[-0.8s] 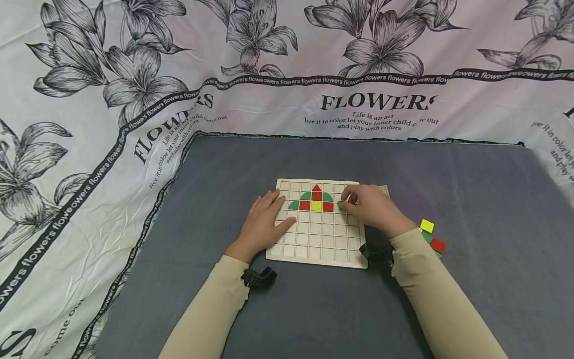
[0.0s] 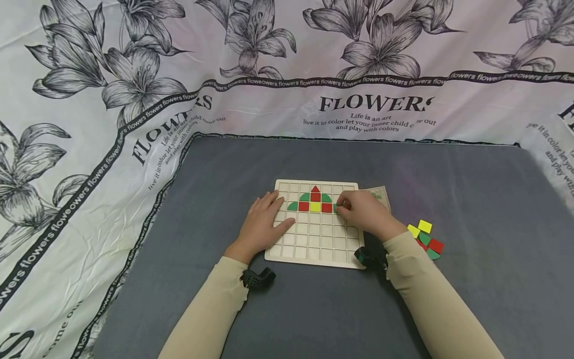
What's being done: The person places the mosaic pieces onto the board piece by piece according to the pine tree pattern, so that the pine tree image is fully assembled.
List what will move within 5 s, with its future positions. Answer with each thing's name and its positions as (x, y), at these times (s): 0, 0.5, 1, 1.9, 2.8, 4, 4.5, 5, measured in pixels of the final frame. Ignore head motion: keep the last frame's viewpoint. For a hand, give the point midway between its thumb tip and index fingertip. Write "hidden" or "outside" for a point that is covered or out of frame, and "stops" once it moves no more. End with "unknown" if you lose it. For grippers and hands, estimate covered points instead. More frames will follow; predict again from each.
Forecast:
red square tile: (406, 239) (406, 239) (406, 239) (406, 239) (402, 234) (394, 229) (373, 218) (345, 215)
right hand: (340, 208) (351, 202) (374, 200) (406, 226) (403, 236) (394, 230) (374, 222) (350, 216)

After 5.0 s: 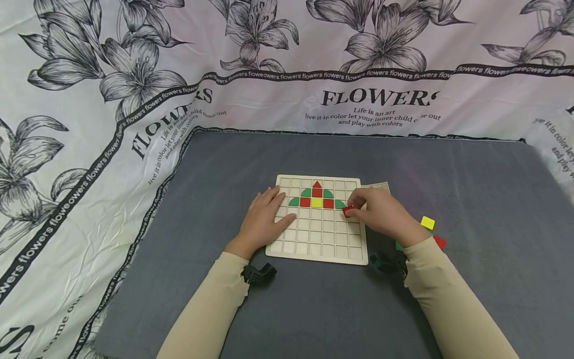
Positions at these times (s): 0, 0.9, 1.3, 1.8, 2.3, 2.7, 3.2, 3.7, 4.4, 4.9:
red square tile: (347, 211) (317, 214) stops
right hand: (352, 212) (323, 213) (320, 214) (322, 216) (326, 219) (334, 223) (356, 228) (378, 233) (404, 245) (395, 248)

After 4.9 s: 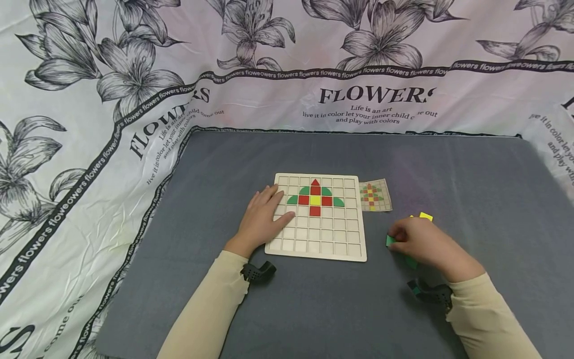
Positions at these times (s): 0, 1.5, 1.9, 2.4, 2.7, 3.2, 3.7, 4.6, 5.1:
green quarter-circle tile: (390, 241) (335, 210) (326, 211) stops
right hand: (393, 244) (341, 211) (332, 208) (330, 211) (331, 213) (337, 215) (356, 225) (401, 255) (401, 257)

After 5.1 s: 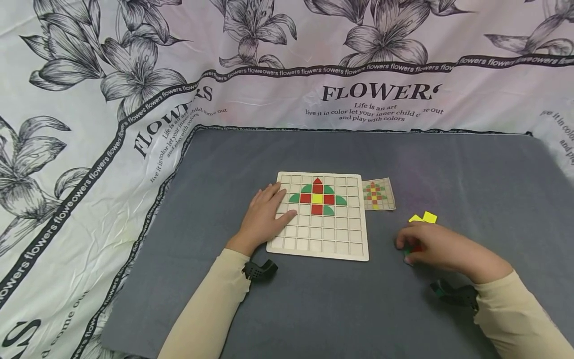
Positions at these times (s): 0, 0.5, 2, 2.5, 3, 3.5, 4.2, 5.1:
green quarter-circle tile: (408, 253) (391, 253) (344, 218) (321, 211) (308, 207) stops
right hand: (404, 256) (392, 250) (351, 217) (327, 207) (313, 205) (308, 207) (307, 211) (324, 221)

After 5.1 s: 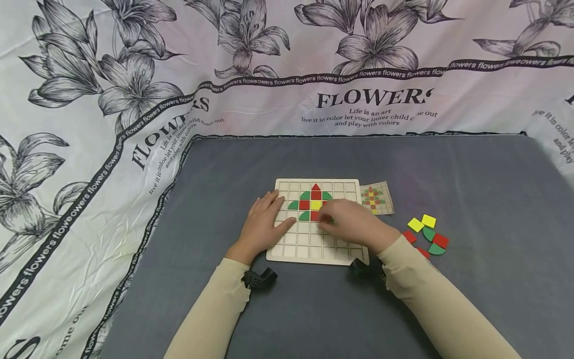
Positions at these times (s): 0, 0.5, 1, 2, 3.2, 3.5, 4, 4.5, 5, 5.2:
yellow square tile: (415, 224) (415, 224) (415, 224) (415, 224) (416, 227) (415, 224) (417, 223) (416, 225) (407, 224) (395, 223)
right hand: (323, 227) (339, 230) (361, 230) (402, 233) (408, 233) (413, 227) (414, 226) (413, 228) (404, 225) (394, 224)

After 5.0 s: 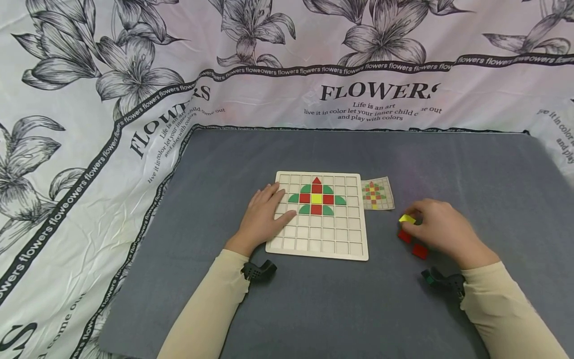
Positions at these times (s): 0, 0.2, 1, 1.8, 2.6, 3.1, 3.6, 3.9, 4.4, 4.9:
yellow square tile: (407, 219) (396, 218) (340, 222) (317, 220) stops
right hand: (405, 221) (394, 219) (342, 224) (317, 221) (322, 226) (337, 224) (357, 229) (371, 233) (391, 235) (406, 238)

